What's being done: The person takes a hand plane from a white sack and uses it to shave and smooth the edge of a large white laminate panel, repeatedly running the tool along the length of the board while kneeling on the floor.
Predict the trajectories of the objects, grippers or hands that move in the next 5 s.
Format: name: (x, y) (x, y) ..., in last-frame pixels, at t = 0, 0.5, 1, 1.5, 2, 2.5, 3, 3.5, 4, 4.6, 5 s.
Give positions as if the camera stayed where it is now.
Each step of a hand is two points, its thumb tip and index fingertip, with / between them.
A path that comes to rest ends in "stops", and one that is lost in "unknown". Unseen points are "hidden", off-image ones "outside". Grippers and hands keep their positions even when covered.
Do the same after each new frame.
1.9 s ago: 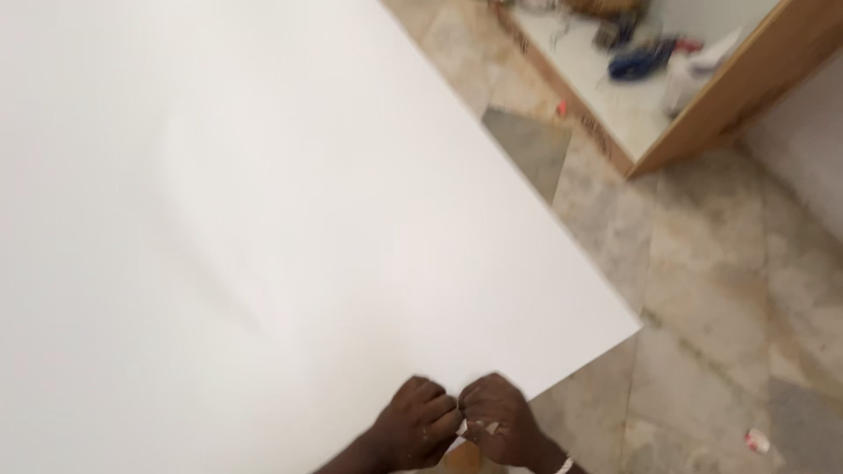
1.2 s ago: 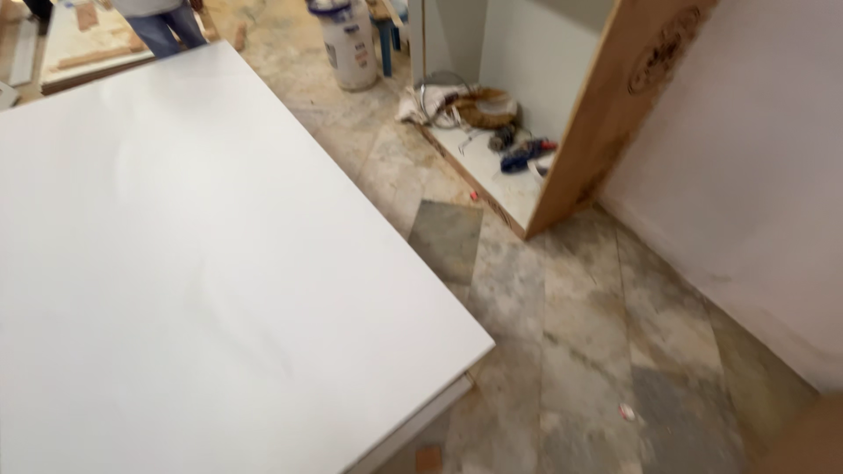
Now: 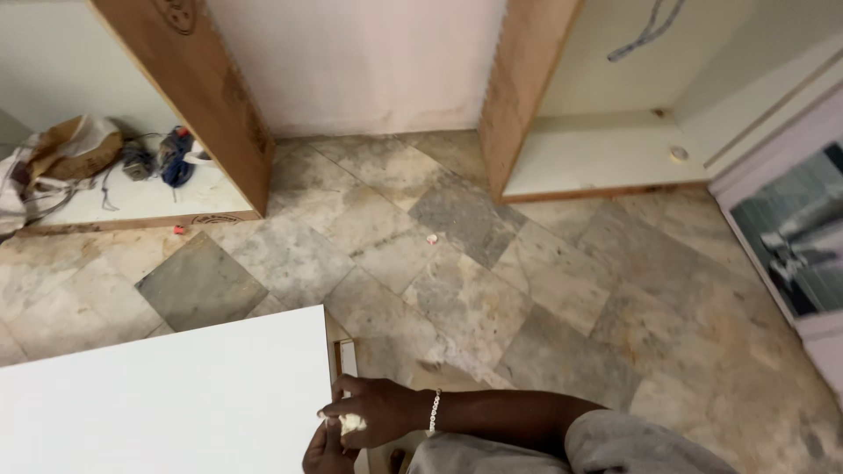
crumpled masking tape ball: (352, 424) (329, 428) (367, 328) (397, 301) (399, 259) (348, 206) (223, 208) (101, 223) outside outside outside
left hand: (333, 423)/(343, 413) (313, 417)/(328, 408) (341, 325)/(336, 324) (364, 306)/(378, 303) (416, 387)/(415, 398) (305, 252)/(304, 261) (199, 201)/(206, 200) (77, 205)/(89, 210) outside outside outside
right hand: (347, 443)/(324, 420) (321, 439)/(320, 423) (362, 313)/(363, 312) (375, 300)/(381, 285) (383, 251)/(386, 243) (333, 187)/(333, 197) (219, 190)/(212, 193) (90, 209)/(96, 212) outside outside outside

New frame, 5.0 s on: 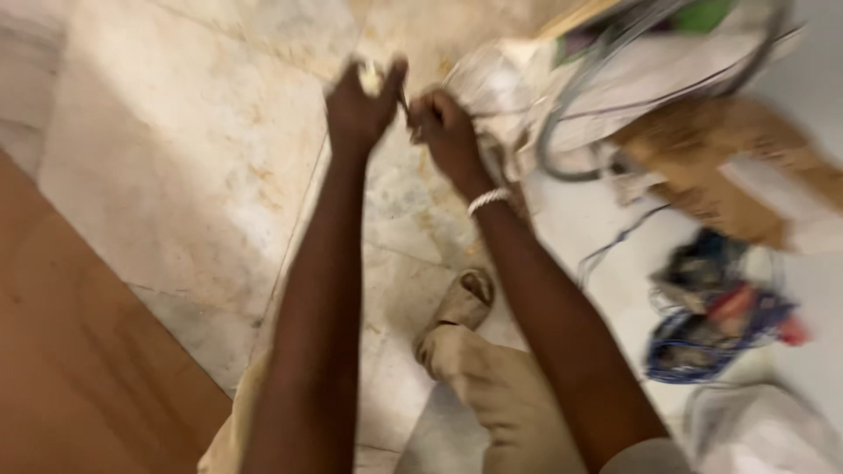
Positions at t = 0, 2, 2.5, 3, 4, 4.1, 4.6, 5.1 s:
crumpled masking tape ball: (370, 76) (422, 46) stops
white woven sack: (613, 76) (655, 159) (669, 191) (684, 224) (640, 209) (643, 209) (665, 245) (689, 286)
coiled grey hose: (645, 72) (746, 247) (786, 281) stops
left hand: (407, 62)/(376, 74) (743, 128)/(744, 115) unknown
right hand: (417, 99)/(418, 114) (681, 213)/(692, 210) (600, 186)/(640, 140) (591, 207)/(622, 150) (642, 214)/(657, 192) (641, 214)/(655, 191) unknown

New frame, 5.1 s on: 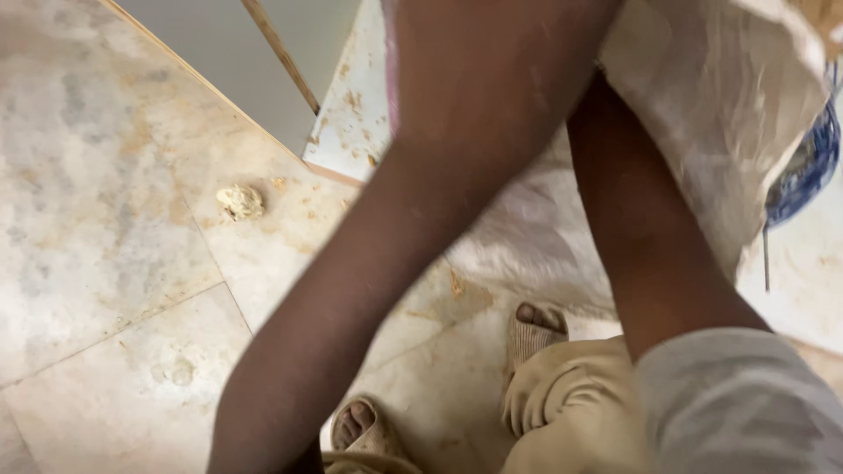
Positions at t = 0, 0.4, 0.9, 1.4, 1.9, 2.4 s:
white woven sack: (645, 165) (537, 86) (576, 151) (556, 196) (556, 196) (576, 82)
metal hand plane with red knob: hidden hidden hidden (494, 297) outside (246, 74)
left hand: (567, 9)/(561, 12) (521, 152)/(551, 112) (542, 60)/(556, 37) (355, 379)/(398, 188) unknown
right hand: (518, 66)/(516, 47) (506, 58)/(505, 45) (571, 41)/(571, 28) (558, 245)/(563, 220) (363, 235)/(367, 244) (506, 76)/outside

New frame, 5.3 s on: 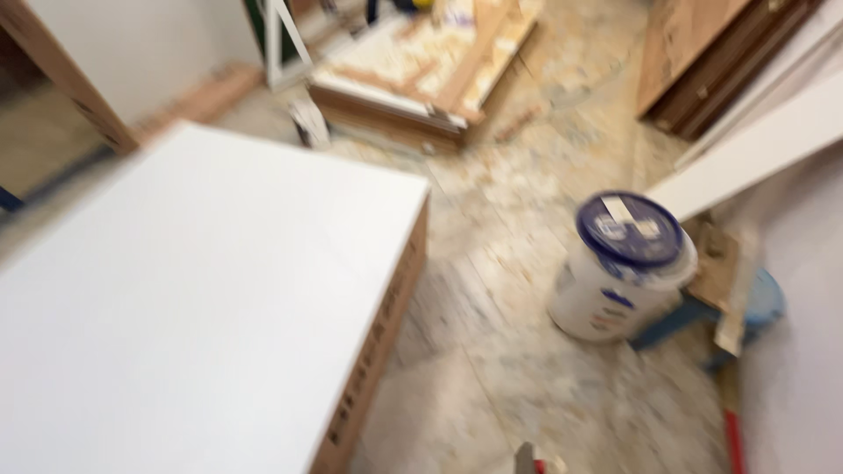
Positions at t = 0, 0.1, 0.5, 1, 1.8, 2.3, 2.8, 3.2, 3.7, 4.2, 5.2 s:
metal hand plane with red knob: hidden (526, 455) (465, 405) (479, 283) (515, 148) (457, 122) (442, 123) (439, 148) (432, 179) (432, 196) (430, 192)

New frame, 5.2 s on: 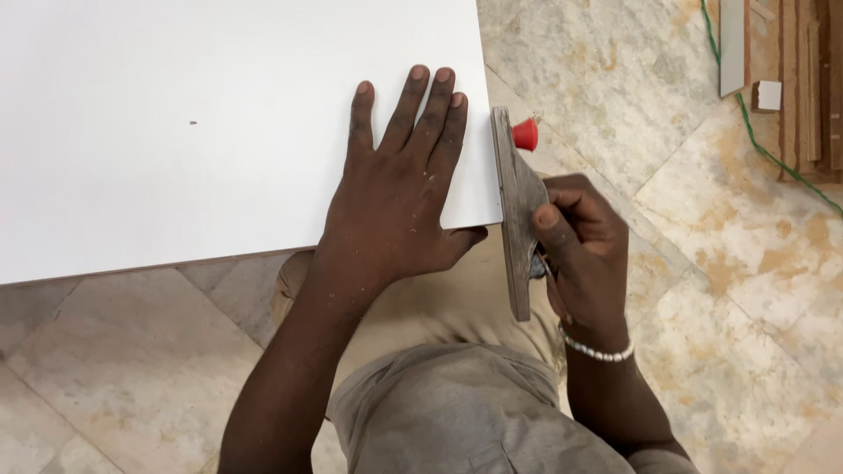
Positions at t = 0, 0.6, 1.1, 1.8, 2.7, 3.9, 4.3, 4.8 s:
metal hand plane with red knob: (518, 211) (519, 208) (519, 166) (510, 152) (500, 31) (585, 147) (530, 217) (520, 132)
left hand: (478, 234)/(453, 102) (482, 236)/(462, 92) (488, 233)/(455, 88) (501, 223)/(460, 82) (463, 45)/outside (500, 108)/(506, 101) (451, 64)/(470, 5) (457, 31)/outside
right hand: (547, 216)/(532, 212) (537, 192)/(530, 194) (530, 155)/(525, 156) (519, 141)/(519, 147) (519, 43)/(518, 63) (637, 119)/(608, 134) (557, 214)/(549, 217) (540, 135)/(540, 155)

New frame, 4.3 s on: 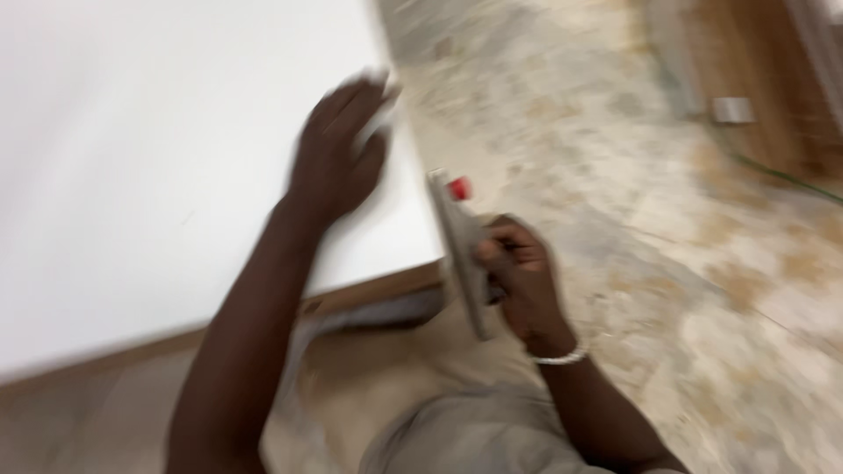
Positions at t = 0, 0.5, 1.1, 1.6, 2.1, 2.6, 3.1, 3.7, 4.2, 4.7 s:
metal hand plane with red knob: (465, 250) (439, 181) (416, 124) (393, 43) (386, 30) (385, 32) (412, 106) (400, 63) (386, 15) outside
left hand: (378, 138)/(381, 94) (379, 113)/(356, 65) (374, 116)/(350, 67) (375, 94)/(350, 42) (352, 33)/outside (333, 31)/outside (342, 48)/(340, 46) (339, 35)/(339, 26) (334, 37)/outside (337, 28)/outside
right hand: (485, 244)/(485, 248) (452, 181)/(462, 197) (425, 112)/(437, 134) (400, 25)/(412, 51) (394, 22)/(407, 47) (392, 4)/(400, 26) (424, 104)/(436, 125) (407, 46)/(422, 67) outside/(408, 19) outside

